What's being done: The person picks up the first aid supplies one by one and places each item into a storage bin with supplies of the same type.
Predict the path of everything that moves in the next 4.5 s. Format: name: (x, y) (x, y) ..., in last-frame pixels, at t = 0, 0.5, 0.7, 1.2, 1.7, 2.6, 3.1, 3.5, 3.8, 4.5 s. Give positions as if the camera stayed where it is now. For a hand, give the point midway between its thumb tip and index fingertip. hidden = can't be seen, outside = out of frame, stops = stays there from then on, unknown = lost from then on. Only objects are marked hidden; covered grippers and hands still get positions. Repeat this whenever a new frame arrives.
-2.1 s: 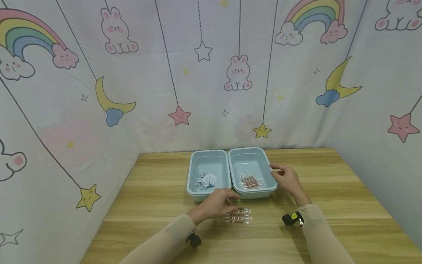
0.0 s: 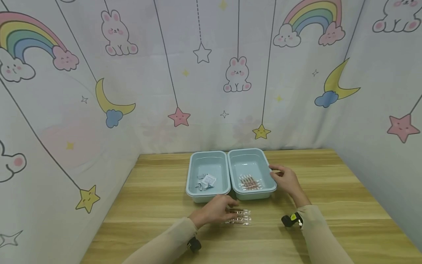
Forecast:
strip of wrapped iodine cotton swabs: (237, 217) (237, 217) (237, 217) (237, 217) (237, 217) (236, 216) (236, 219) (236, 218) (236, 215) (240, 206)
left hand: (234, 208) (233, 210) (233, 210) (233, 212) (232, 212) (230, 214) (228, 217) (230, 215) (230, 214) (233, 206)

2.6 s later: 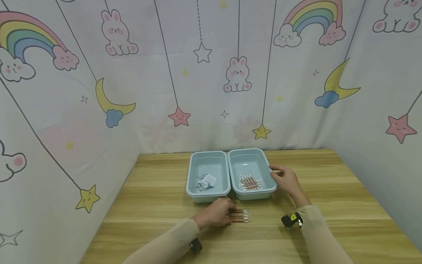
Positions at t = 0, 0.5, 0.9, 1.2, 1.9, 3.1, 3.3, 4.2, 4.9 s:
strip of wrapped iodine cotton swabs: (236, 216) (236, 219) (236, 218) (237, 215) (240, 206) (242, 194) (243, 194) (244, 186) (244, 182)
left hand: (230, 214) (229, 217) (230, 215) (230, 214) (233, 206) (235, 195) (235, 194) (236, 188) (237, 184)

